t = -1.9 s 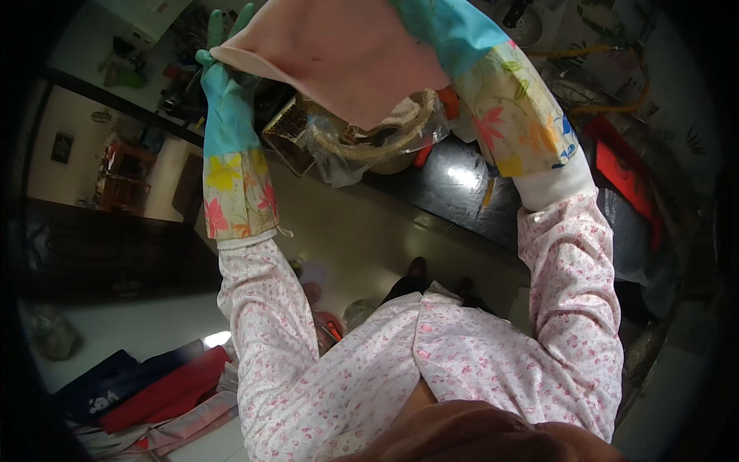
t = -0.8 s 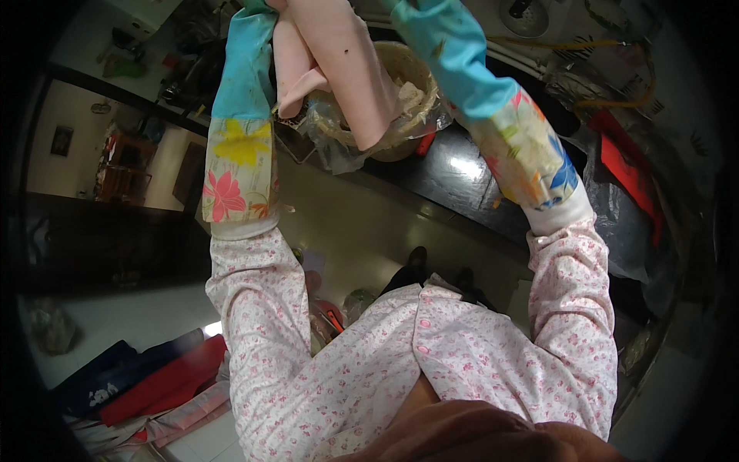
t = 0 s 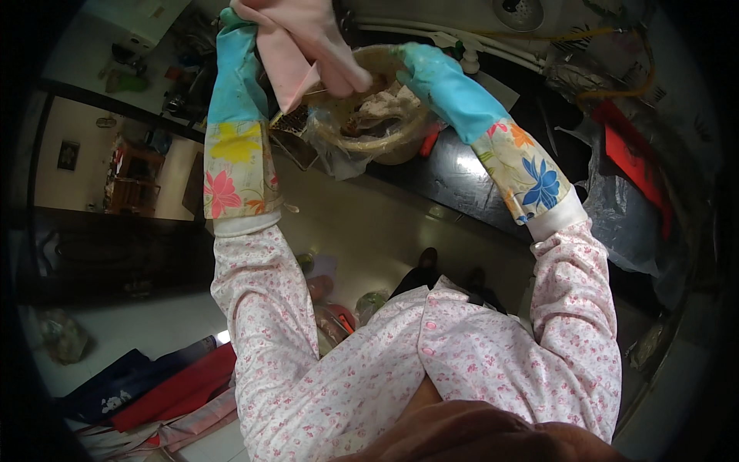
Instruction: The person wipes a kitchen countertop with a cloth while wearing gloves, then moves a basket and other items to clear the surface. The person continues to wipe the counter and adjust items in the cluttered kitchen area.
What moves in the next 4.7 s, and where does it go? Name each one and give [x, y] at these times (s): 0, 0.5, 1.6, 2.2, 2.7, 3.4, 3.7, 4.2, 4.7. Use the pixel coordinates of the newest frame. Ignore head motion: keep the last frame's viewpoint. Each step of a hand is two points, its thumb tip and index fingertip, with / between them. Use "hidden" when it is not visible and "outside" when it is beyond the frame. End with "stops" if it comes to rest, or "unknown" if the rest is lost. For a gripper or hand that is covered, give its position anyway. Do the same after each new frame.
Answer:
pink cloth: [303, 46] [369, 41] [319, 16] [601, 118] [581, 135] [567, 139] [566, 132] [566, 140] [569, 142]
translucent plastic bag: [629, 219] [629, 219] [629, 219] [629, 219] [629, 219] [603, 219] [599, 217] [607, 224] [603, 222]
left hand: [293, 4]/outside [292, 2]/outside [277, 2]/outside [587, 67]/[581, 45] [601, 116]/[588, 116] [585, 110]/[574, 108] [586, 104]/[576, 104] [586, 108]/[572, 110] [587, 111]/[576, 112]
right hand: [398, 74]/[394, 56] [387, 4]/outside outside [633, 104]/[632, 92] [649, 188]/[652, 173] [630, 235]/[635, 227] [631, 236]/[636, 229] [639, 246]/[639, 235] [634, 240]/[636, 228]

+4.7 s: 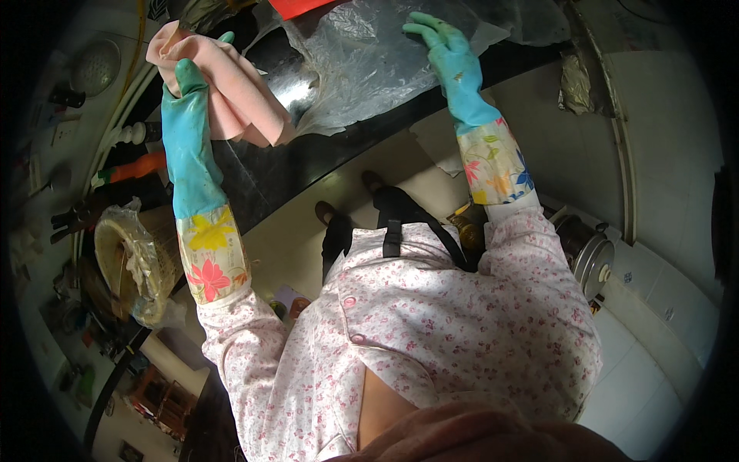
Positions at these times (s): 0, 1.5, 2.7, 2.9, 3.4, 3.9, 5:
pink cloth: [229, 87] outside outside outside outside [417, 17] [417, 17]
translucent plastic bag: [369, 64] [292, 159] stops
left hand: [185, 64]/[198, 61] [261, 22]/[262, 8] [226, 179]/[222, 158] [231, 214]/[224, 193] [230, 240]/[225, 219] [229, 244]/[224, 222] [146, 213]/[125, 201]
right hand: [423, 36]/[413, 22] outside [420, 18]/[411, 16] [421, 23]/[418, 20] [421, 24]/[427, 22] [444, 19]/[433, 11] [141, 174]/[133, 173]

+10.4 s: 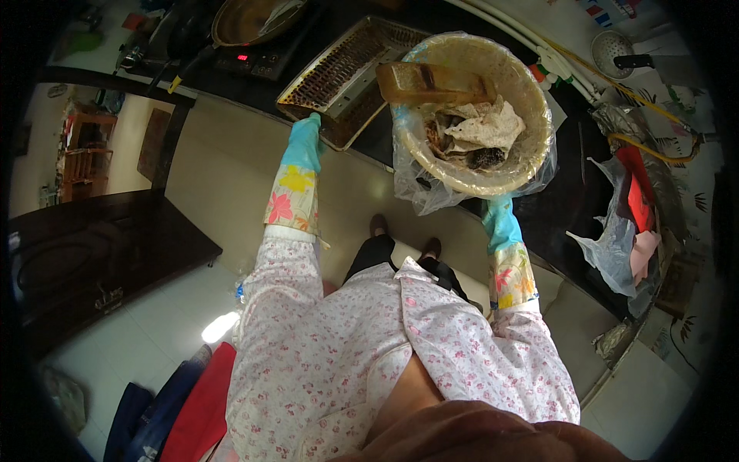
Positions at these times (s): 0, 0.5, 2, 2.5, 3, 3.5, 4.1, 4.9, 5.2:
greasy perforated metal tray: [346, 83] [328, 95] [334, 127] [333, 132] stops
red-handled scraper: [502, 166] [502, 166] [502, 166] [502, 166] [502, 166] [502, 166] [494, 157] [476, 145] [476, 145]
left hand: [316, 109]/[315, 122] [297, 118]/[304, 126] [291, 152]/[294, 158] [292, 153]/[295, 162] [282, 155]/[286, 159] [271, 169]/[270, 165] [259, 191]/[256, 185] unknown
right hand: [499, 192]/[498, 180] [495, 186]/[495, 174] [477, 162]/[479, 150] [524, 178]/[531, 168] [494, 164]/[508, 147] [492, 182]/[501, 164] [459, 172]/[462, 155] [484, 164]/[488, 167] [488, 167]/[489, 169]

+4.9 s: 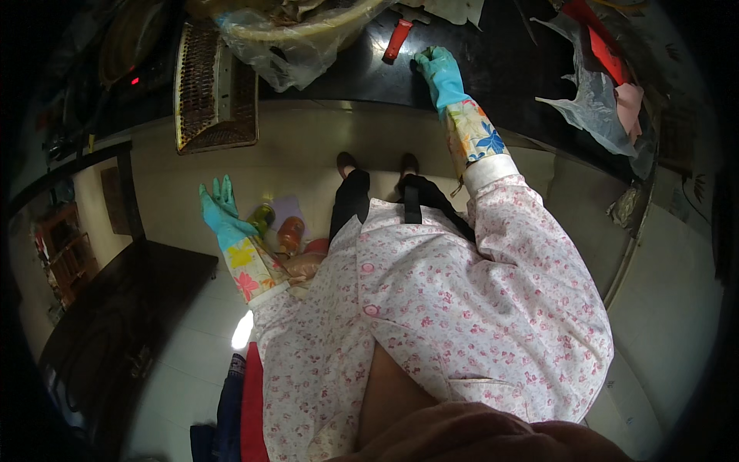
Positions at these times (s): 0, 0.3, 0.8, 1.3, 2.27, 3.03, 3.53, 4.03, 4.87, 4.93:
red-handled scraper: [397, 39] [397, 39] [408, 24] [424, 38] stops
right hand: [415, 56]/[422, 59] [419, 55]/[422, 58] [390, 53]/[404, 24] [396, 64]/[390, 59] [405, 72]/[399, 70] [413, 61]/[407, 54] [433, 45]/[422, 38] outside outside outside

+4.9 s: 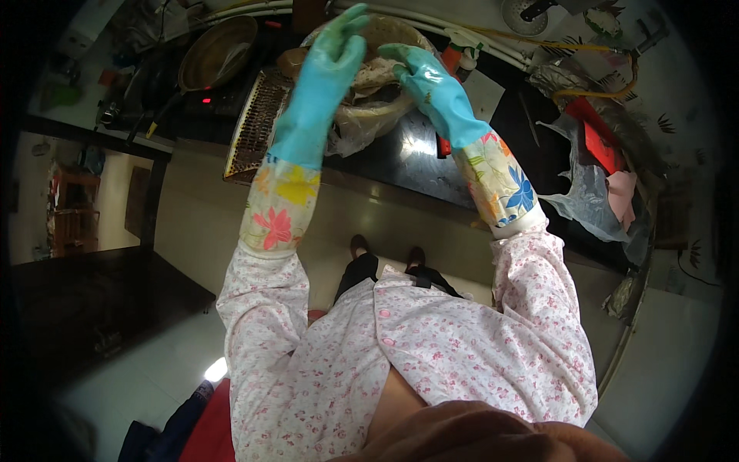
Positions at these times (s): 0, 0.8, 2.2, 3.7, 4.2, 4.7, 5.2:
left hand: [366, 39]/[367, 12] [320, 25]/[331, 4] [337, 21]/[337, 1] [325, 29]/[333, 8] [388, 58]/[392, 44] [379, 64]/[387, 44] [364, 49]/[372, 29]
right hand: [397, 69]/[385, 51] [377, 43]/[375, 26] [398, 47]/[391, 25] [428, 35]/[396, 25] [377, 20]/[373, 25] [367, 19]/[361, 24] [378, 31]/[363, 42]

